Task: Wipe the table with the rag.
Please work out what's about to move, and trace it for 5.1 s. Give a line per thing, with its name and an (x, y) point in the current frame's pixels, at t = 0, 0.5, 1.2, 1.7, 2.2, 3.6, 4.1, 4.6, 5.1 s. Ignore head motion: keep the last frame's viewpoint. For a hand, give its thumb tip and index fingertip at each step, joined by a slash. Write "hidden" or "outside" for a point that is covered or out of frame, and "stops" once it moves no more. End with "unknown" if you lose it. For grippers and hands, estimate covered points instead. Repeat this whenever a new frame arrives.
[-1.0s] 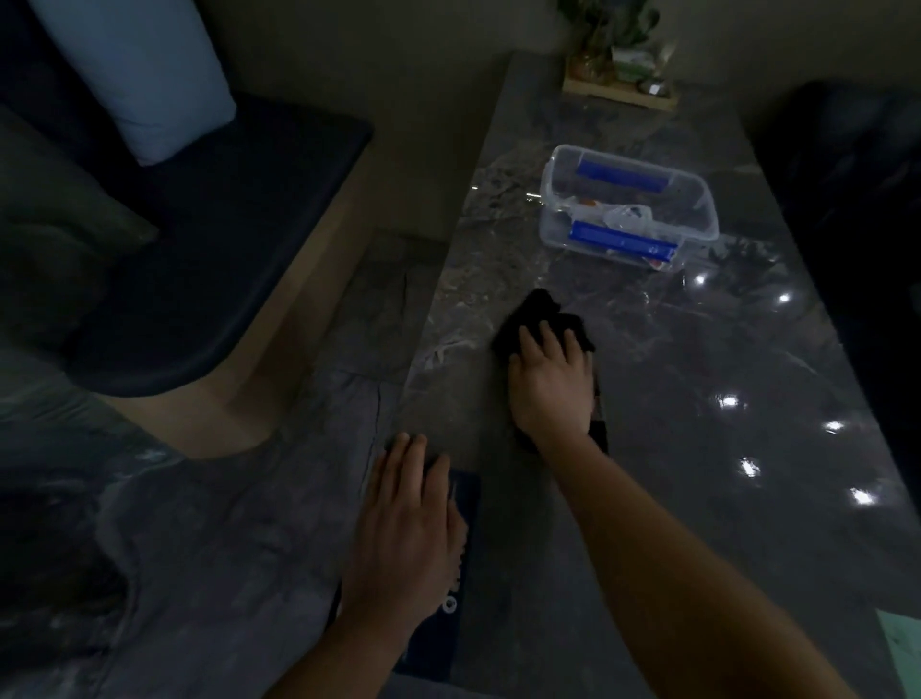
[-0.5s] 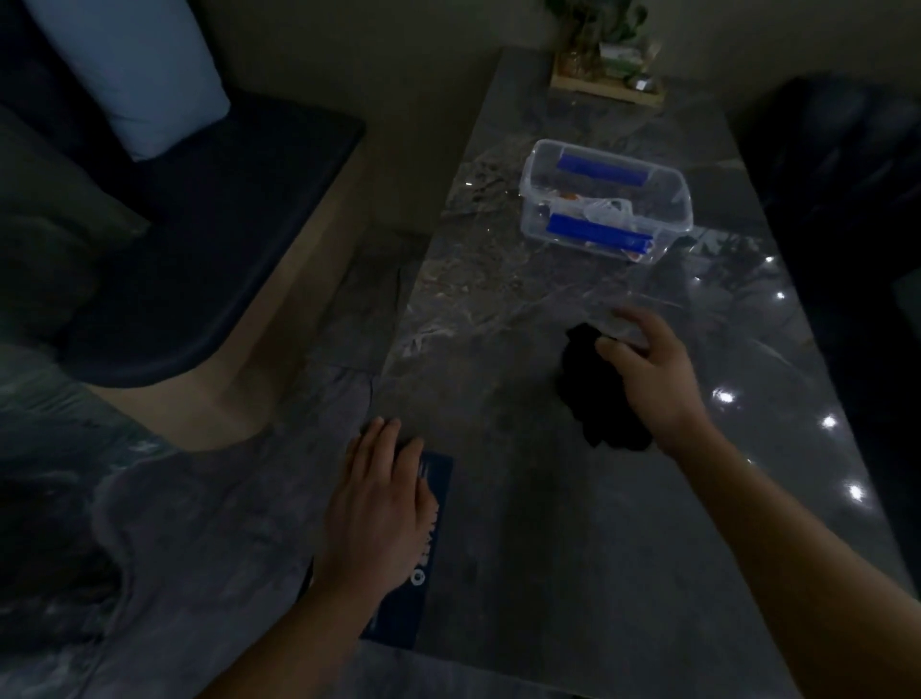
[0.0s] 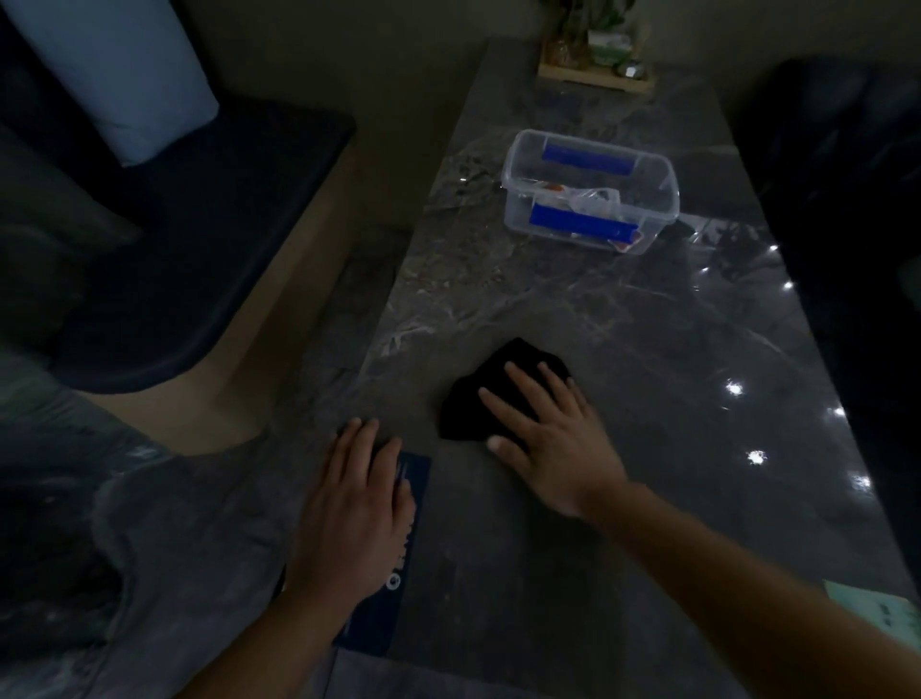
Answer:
black rag: (509, 398) (502, 444) (731, 541) (812, 480) (768, 368) (628, 382) (718, 420) (765, 390) (770, 384)
left hand: (400, 478)/(389, 447) (400, 477)/(388, 445) (444, 487)/(437, 440) (580, 467)/(573, 418) (573, 472)/(574, 419) (488, 402)/(478, 365) (622, 383)/(603, 347) stops
right hand: (494, 433)/(489, 387) (499, 498)/(494, 449) (695, 527)/(712, 494) (769, 458)/(792, 435) (731, 359)/(744, 339) (611, 397)/(606, 369) (692, 427)/(685, 394) (738, 389)/(740, 359) (737, 384)/(743, 352)

